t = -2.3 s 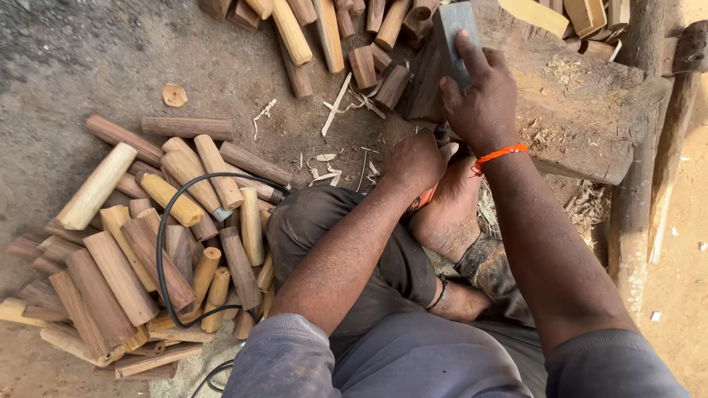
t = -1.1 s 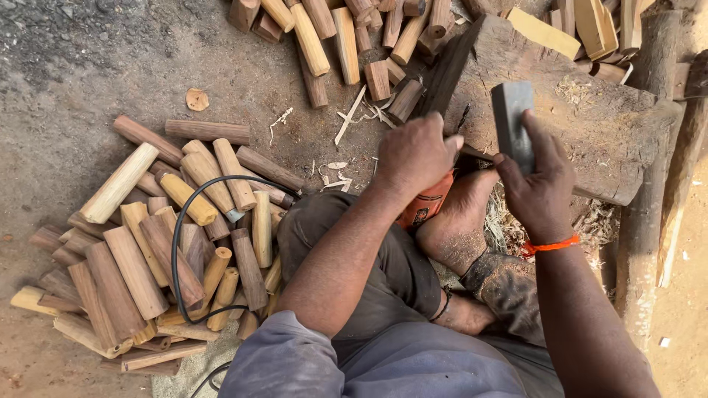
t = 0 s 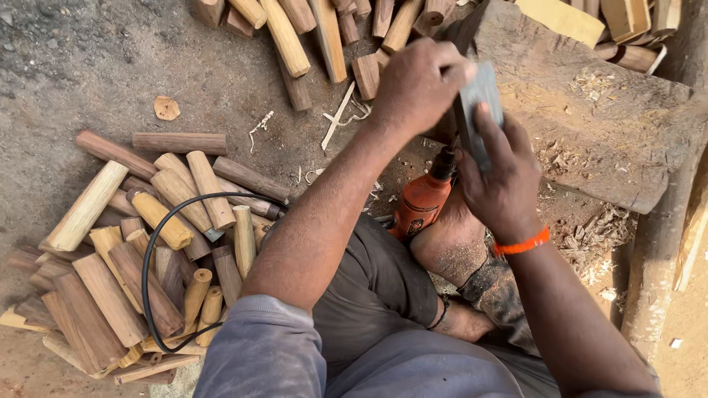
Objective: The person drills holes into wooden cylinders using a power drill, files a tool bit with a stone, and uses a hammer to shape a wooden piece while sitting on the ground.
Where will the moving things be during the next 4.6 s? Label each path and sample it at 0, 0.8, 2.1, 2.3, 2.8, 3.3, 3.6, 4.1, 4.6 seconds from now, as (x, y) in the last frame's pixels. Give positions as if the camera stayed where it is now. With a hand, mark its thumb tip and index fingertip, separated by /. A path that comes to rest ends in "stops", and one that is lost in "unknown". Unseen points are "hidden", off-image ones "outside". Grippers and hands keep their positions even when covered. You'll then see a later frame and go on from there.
gray sharpening stone: (481, 114) (463, 107) (499, 141) (480, 89) (577, 69) (482, 79) (492, 97) (478, 66) (489, 121)
left hand: (464, 61)/(457, 68) (450, 48)/(442, 58) (478, 81)/(468, 86) (465, 50)/(456, 59) (445, 25)/(439, 20) (468, 44)/(463, 41) (471, 61)/(469, 65) (460, 29)/(459, 26) (470, 66)/(460, 68)
right hand: (458, 140)/(479, 89) (448, 140)/(467, 89) (469, 159)/(495, 114) (462, 136)/(484, 87) (521, 118)/(555, 81) (463, 131)/(484, 80) (466, 137)/(486, 93) (470, 117)/(492, 69) (456, 143)/(479, 95)

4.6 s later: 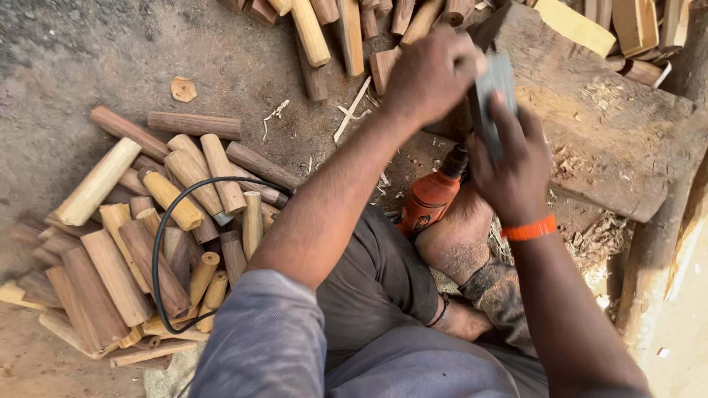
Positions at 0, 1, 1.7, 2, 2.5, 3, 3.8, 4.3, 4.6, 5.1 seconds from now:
gray sharpening stone: (496, 105) (552, 370) (570, 241) (520, 140) (514, 137) (520, 164) (513, 139) (619, 219) hidden hidden
orange power drill: (431, 200) (486, 320) (451, 269) (451, 255) (453, 253) (463, 231) (461, 237) (462, 261) (471, 293) outside
left hand: (478, 52)/(469, 55) (514, 220)/(486, 189) (483, 178)/(448, 155) (472, 173)/(447, 153) (477, 177)/(450, 153) (476, 174)/(449, 151) (475, 171)/(451, 153) (485, 167)/(462, 144) (506, 196)/(480, 177) outside
right hand: (463, 127)/(487, 78) (524, 377)/(569, 368) (539, 266)/(588, 239) (498, 182)/(536, 133) (492, 165)/(525, 115) (492, 175)/(527, 126) (489, 157)/(525, 109) (583, 245)/(659, 212) outside outside

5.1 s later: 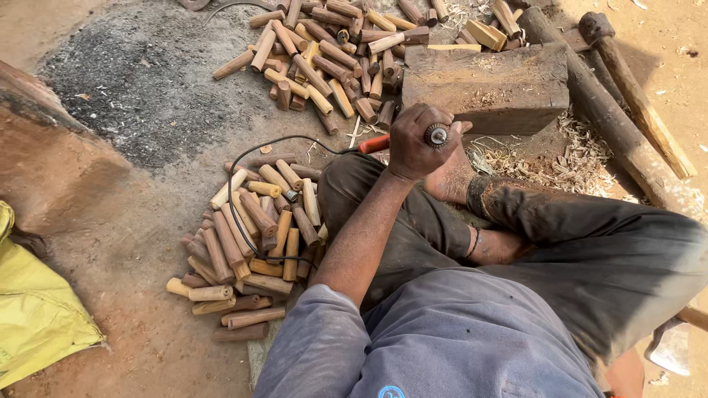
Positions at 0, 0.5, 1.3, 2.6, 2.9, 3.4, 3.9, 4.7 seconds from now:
orange power drill: (407, 139) (412, 147) (400, 161) (485, 184) (480, 177) (476, 167) (476, 164) (508, 188)
left hand: (458, 127)/(446, 126) (504, 153)/(487, 152) (462, 156)/(448, 154) (456, 143)/(465, 152) (447, 140)/(458, 149) (450, 135)/(458, 140) (445, 134)/(454, 140) (484, 161)/(482, 160)
right hand: (612, 324)/(644, 307) (640, 267)/(676, 252) (556, 242)/(585, 221) (476, 210)/(473, 196) (471, 201)/(468, 184) (468, 190)/(465, 176) (470, 188)/(467, 175) (507, 216)/(503, 195)

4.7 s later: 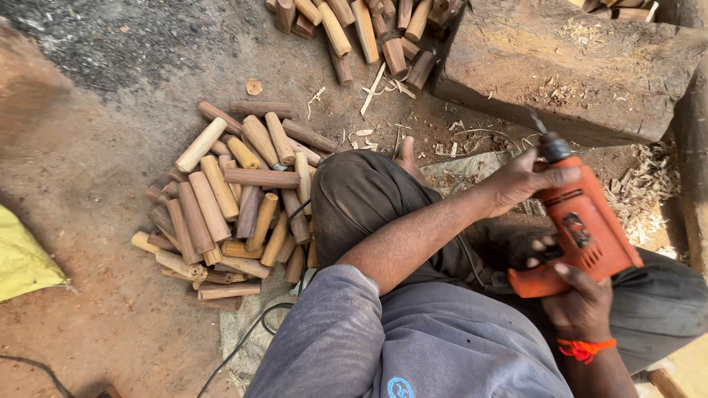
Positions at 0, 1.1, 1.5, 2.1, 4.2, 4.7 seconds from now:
orange power drill: (581, 221) (666, 245) (628, 247) (576, 305) hidden (567, 274)
two-tone pale wooden cylinder: (365, 31) (392, 39) (417, 18) (204, 201) (238, 214) (238, 214)
brown wooden cylinder: hidden hidden hidden hidden (131, 217) (177, 242)
left hand: (567, 175)/(561, 156) (398, 58)/(390, 60) (417, 30)/(423, 29) (220, 213)/(199, 198) (133, 250)/(110, 250) (205, 158)/(184, 147)
right hand: (563, 264)/(570, 227) (625, 297)/(634, 261) (598, 293)/(606, 254) (570, 291)/(567, 251) unknown

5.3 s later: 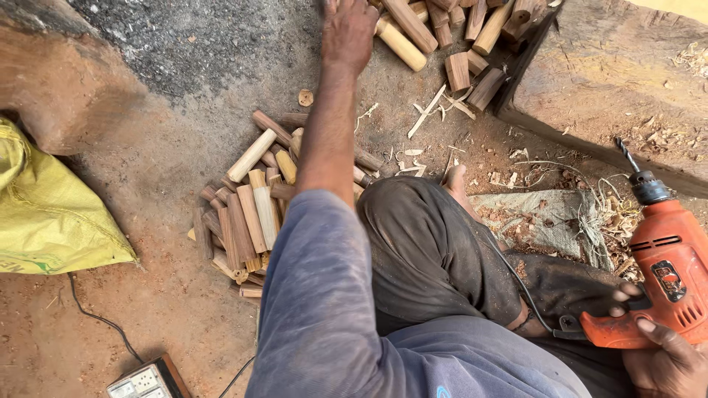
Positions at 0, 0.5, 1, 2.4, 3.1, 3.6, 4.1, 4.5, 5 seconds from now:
orange power drill: (673, 265) (672, 289) (680, 329) (557, 222) (564, 226) stops
yellow-tan wooden cylinder: hidden (353, 53) (517, 110) outside (490, 22) (472, 63) (633, 101) (599, 108) (566, 106)
large wooden chopping block: (619, 88) (619, 88) (619, 88) (619, 88) (605, 118) (572, 161) (645, 149) stops
left hand: (358, 22)/(367, 10) (262, 30)/(274, 22) (488, 205)/(529, 162) outside (532, 10)/(521, 3) (523, 47)/(502, 32) (670, 106)/(690, 87) (607, 45)/(662, 72) (609, 49)/(609, 67)
right hand: (644, 325)/(654, 286) (639, 342)/(653, 301) (639, 358)/(649, 317) (581, 250)/(590, 246) outside outside outside outside outside

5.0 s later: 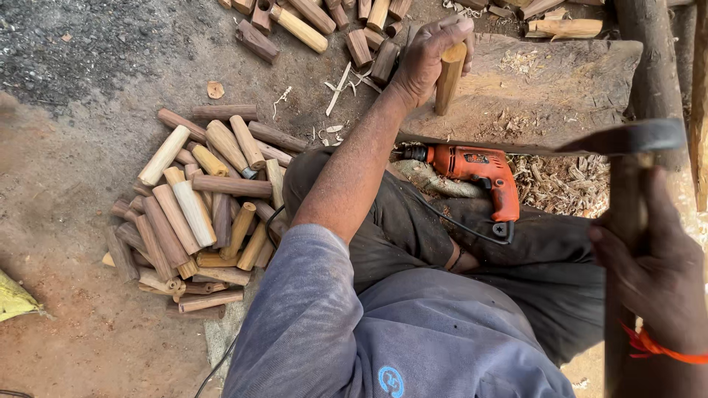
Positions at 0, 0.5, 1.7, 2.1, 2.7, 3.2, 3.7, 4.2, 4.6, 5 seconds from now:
yellow-tan wooden cylinder: (449, 77) (436, 83) (434, 87) (438, 86) stops
adze hammer with wooden handle: (628, 193) (492, 65) (494, 68) (474, 115) (484, 61) (503, 42) (496, 54) (473, 64) (493, 66) (497, 68)
left hand: (467, 29)/(470, 43) (464, 36)/(453, 51) (457, 38)/(452, 51) (452, 30)/(455, 43) (456, 35)/(450, 46) (458, 39)/(451, 50) (460, 38)/(453, 49) stops
right hand: (593, 234)/(645, 172) (505, 151)/(548, 62) (500, 148)/(528, 70) (486, 176)/(492, 112) (497, 151)/(526, 67) (507, 143)/(547, 48) (501, 150)/(526, 69) (492, 148)/(515, 72) (503, 156)/(526, 84) (512, 160)/(539, 88)

